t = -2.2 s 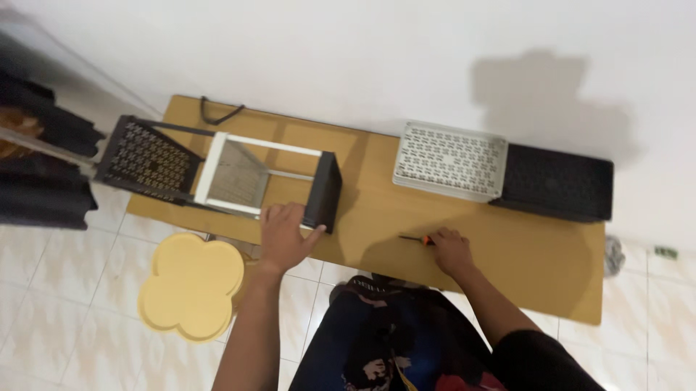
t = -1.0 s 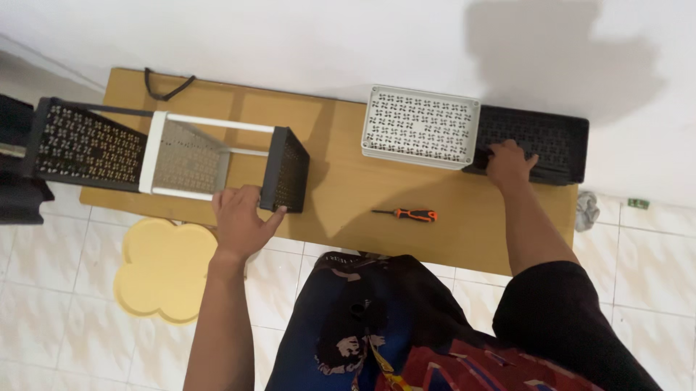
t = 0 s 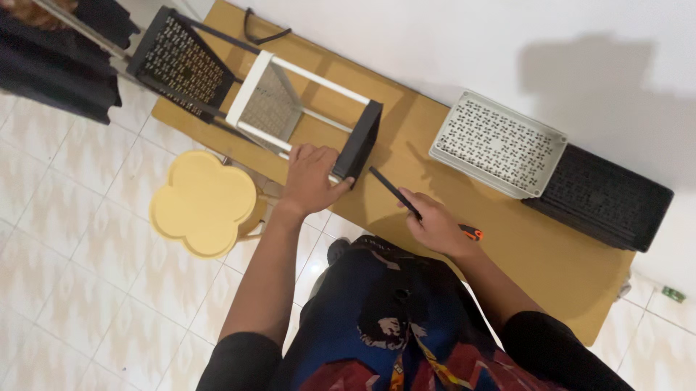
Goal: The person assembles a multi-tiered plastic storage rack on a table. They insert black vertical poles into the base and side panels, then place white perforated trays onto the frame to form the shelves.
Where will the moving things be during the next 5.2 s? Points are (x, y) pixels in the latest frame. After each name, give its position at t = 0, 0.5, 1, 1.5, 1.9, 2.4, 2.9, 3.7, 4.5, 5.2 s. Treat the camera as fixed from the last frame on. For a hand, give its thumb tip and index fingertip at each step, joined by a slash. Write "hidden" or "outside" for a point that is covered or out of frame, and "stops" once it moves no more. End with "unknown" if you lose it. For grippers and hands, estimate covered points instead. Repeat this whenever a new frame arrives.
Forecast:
black pole: (400, 197) (376, 200) (378, 200) (370, 193) (365, 195) (371, 194) (375, 197) (367, 196) (374, 195) (376, 195)
right hand: (409, 212)/(400, 187) (400, 217)/(394, 197) (410, 219)/(403, 202) (413, 217)/(399, 197) (405, 217)/(391, 197) (413, 215)/(411, 198) (404, 217)/(421, 218) (407, 215)/(416, 207) (401, 202)/(415, 207) (400, 202)/(415, 218)

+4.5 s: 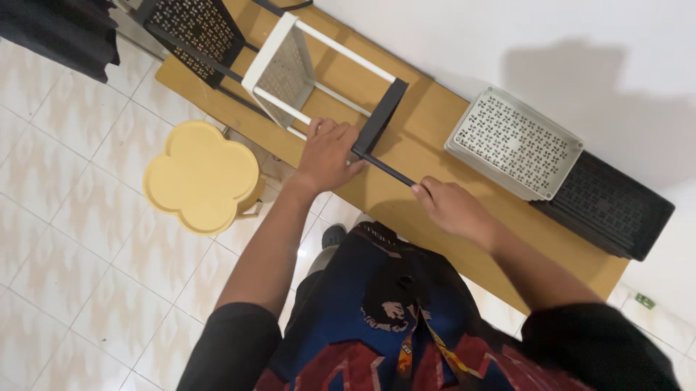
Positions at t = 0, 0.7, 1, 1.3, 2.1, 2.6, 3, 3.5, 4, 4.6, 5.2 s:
black and white tiered rack: (278, 72) (279, 68) (279, 71) (278, 71) (275, 66) (277, 67) (273, 66) (257, 59) stops
black pole: (400, 177) (399, 178) (397, 174) (392, 173) (399, 180) (396, 175) (409, 174) (386, 165) stops
left hand: (364, 164)/(355, 140) (364, 167)/(355, 142) (363, 166)/(356, 142) (363, 167)/(356, 144) (359, 164)/(353, 140) (362, 163)/(355, 139) (360, 162)/(350, 142) (360, 170)/(349, 143) (486, 239)/(480, 234) (518, 194)/(520, 178) (517, 200)/(517, 190)
right hand: (415, 189)/(427, 195) (412, 189)/(425, 207) (408, 189)/(417, 192) (389, 182)/(403, 188) (414, 203)/(427, 207) (415, 194)/(424, 209) (439, 209)/(443, 203) (469, 238)/(475, 223) (553, 273)/(552, 266) (580, 230)/(586, 216) (567, 228)/(569, 220)

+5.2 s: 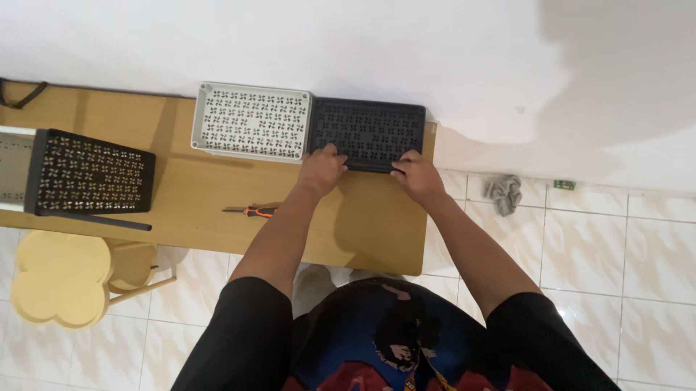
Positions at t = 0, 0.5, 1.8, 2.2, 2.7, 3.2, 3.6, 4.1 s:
black pole: (370, 165) (370, 188) (244, 274) (201, 348) (181, 323) (122, 273) (143, 232) (152, 192)
left hand: (345, 168)/(345, 159) (340, 202)/(341, 196) (263, 325)/(275, 324) (183, 348)/(190, 335) (157, 328)/(152, 319) (100, 275)/(96, 274) (106, 238)/(107, 233) (56, 170)/(70, 171)
right hand: (393, 173)/(394, 165) (396, 184)/(397, 177) (263, 296)/(258, 293) (230, 350)/(217, 342) (230, 318)/(238, 324) (176, 260)/(178, 271) (198, 229)/(193, 231) (209, 204)/(211, 199)

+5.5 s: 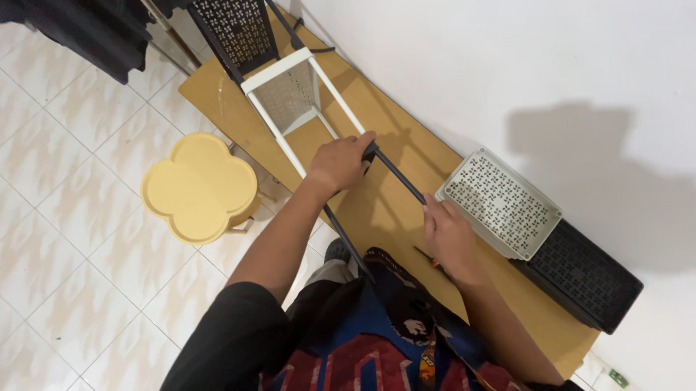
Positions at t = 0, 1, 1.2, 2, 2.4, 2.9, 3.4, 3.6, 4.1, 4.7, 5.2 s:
black and white tiered rack: (285, 96) (286, 99) (284, 95) (285, 96) (287, 98) (286, 92) (286, 93) (281, 89) (255, 104) (284, 141) (296, 101)
black pole: (402, 179) (395, 185) (396, 182) (396, 185) (391, 183) (394, 177) (393, 182) (395, 192) (382, 221) stops
left hand: (366, 166)/(371, 137) (365, 166)/(369, 140) (365, 165)/(370, 138) (360, 166)/(370, 137) (358, 169)/(369, 139) (361, 164)/(371, 134) (362, 156)/(369, 134) (352, 152)/(361, 132) (315, 172)/(302, 154) (351, 237)/(336, 222) (353, 233)/(336, 221)
right hand: (425, 210)/(426, 195) (410, 215)/(412, 215) (412, 214)/(416, 210) (407, 216)/(411, 220) (407, 202)/(410, 226) (403, 202)/(413, 213) (398, 200)/(404, 214) (445, 198)/(413, 212) (432, 183)/(410, 197) (367, 184)/(370, 183) (359, 193)/(361, 180)

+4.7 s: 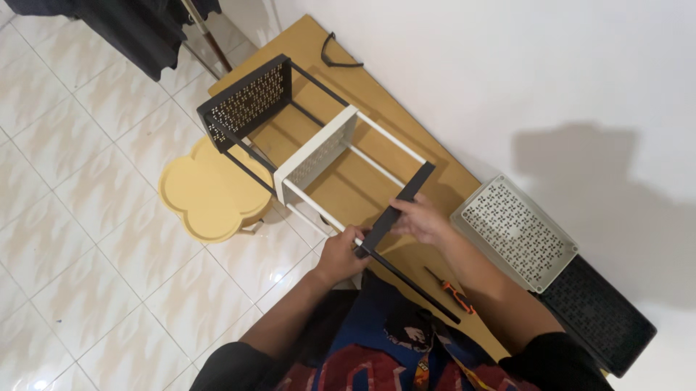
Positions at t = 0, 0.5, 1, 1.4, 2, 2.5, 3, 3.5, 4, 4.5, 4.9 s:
black and white tiered rack: (315, 155) (333, 119) (334, 116) (325, 126) (333, 125) stops
black pole: hidden hidden hidden hidden hidden hidden (531, 297) (563, 284) (404, 269) (369, 259) (391, 256)
left hand: (373, 253)/(359, 237) (376, 249)/(359, 236) (359, 243)/(358, 224) (362, 238)/(356, 210) (380, 280)/(374, 276) (403, 353)/(394, 347) (410, 322)/(402, 319) (392, 327)/(387, 325) (380, 265)/(380, 247) (345, 233)/(351, 225) (364, 233)/(369, 217)
right hand: (392, 201)/(394, 199) (385, 211)/(388, 198) (371, 215)/(378, 210) (373, 229)/(377, 226) (405, 255)/(412, 242) (512, 306)/(513, 302) (542, 306)/(542, 298) (573, 299)/(571, 291) (416, 288)/(407, 269) (393, 288)/(388, 276) (411, 285)/(409, 274)

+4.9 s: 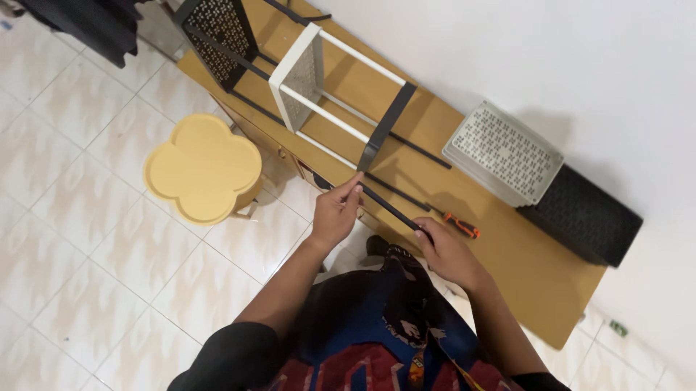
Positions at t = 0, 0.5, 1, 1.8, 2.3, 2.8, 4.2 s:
black and white tiered rack: (298, 78) (286, 89) (300, 87) (297, 83) (296, 85) (295, 82) (301, 80)
black pole: (391, 210) (406, 178) (409, 184) (414, 182) (414, 187) (409, 185) (399, 178)
left hand: (360, 191)/(362, 174) (371, 154)/(358, 130) (380, 163)/(372, 136) (384, 187)/(371, 131) (380, 182)/(371, 132) (372, 182)/(367, 136) (375, 169)/(368, 150)
right hand: (417, 234)/(413, 224) (432, 198)/(427, 185) (428, 197)/(421, 184) (438, 198)/(430, 187) (435, 204)/(431, 191) (430, 201)/(425, 189) (395, 183)/(406, 184)

